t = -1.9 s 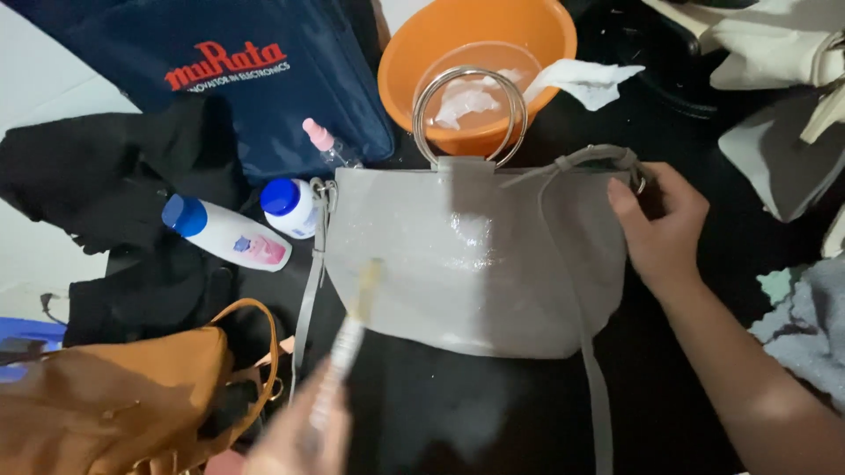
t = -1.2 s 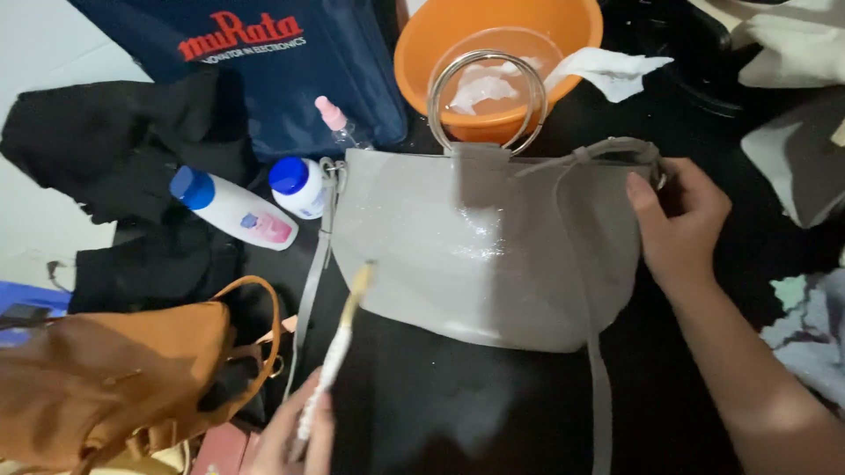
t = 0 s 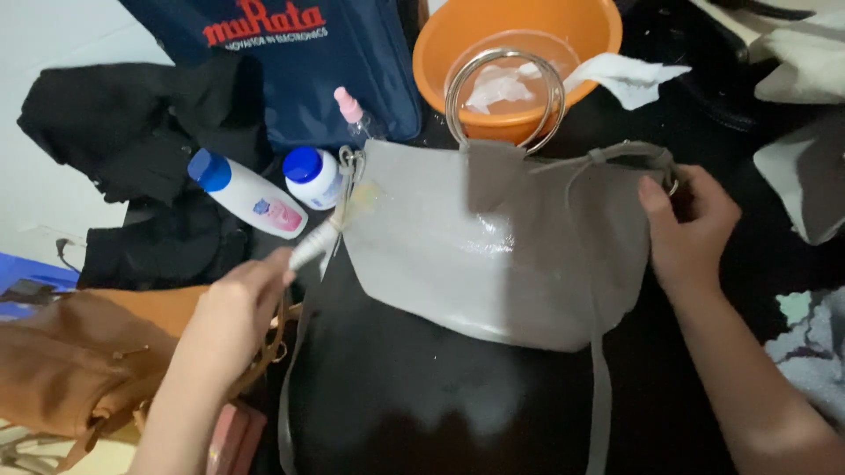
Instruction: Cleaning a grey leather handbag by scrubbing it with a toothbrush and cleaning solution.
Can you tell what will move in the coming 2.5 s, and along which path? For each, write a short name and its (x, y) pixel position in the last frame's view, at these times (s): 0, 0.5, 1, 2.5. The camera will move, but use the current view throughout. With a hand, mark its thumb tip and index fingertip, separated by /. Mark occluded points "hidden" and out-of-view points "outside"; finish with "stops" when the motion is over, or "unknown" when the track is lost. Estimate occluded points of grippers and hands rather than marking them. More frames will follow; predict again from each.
white and yellow toothbrush: (314, 244) (332, 263) (312, 256) (348, 222)
left hand: (289, 281)/(301, 264) (302, 290)/(311, 271) (292, 300)/(296, 278) (331, 261)/(338, 221)

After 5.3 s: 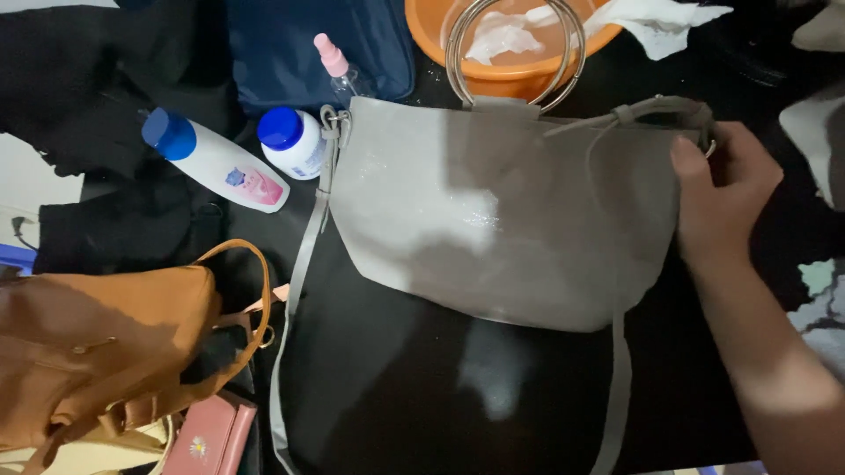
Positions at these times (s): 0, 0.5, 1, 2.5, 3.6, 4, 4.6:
white and yellow toothbrush: hidden hidden hidden (470, 332) (444, 286) (513, 298) (509, 240)
right hand: (684, 137)/(682, 143) (683, 138)/(681, 144) (681, 151)/(681, 159) (677, 145)/(679, 154) (699, 138)/(698, 148) (696, 138)/(689, 167) (692, 140)/(690, 179)

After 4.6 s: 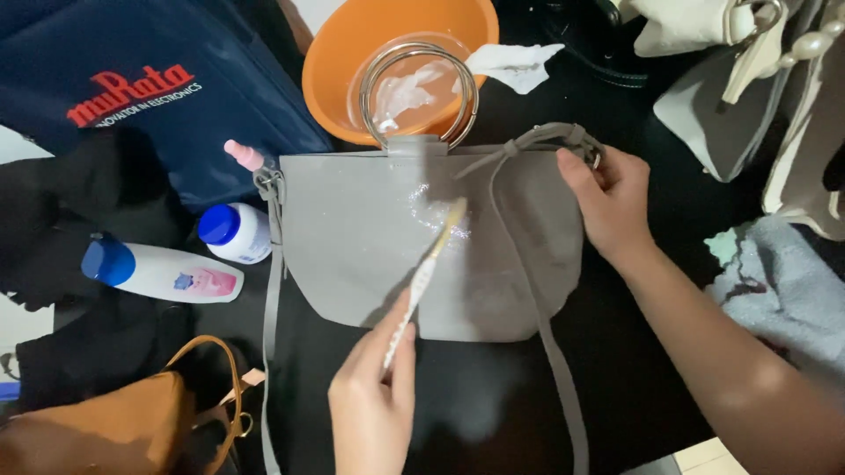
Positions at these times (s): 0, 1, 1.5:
white and yellow toothbrush: (420, 284) (424, 259) (458, 257)
left hand: (404, 333)/(400, 292) (420, 309)/(415, 269) (456, 307)/(451, 266)
right hand: (562, 155)/(574, 187) (571, 148)/(551, 176) (587, 142)/(556, 173)

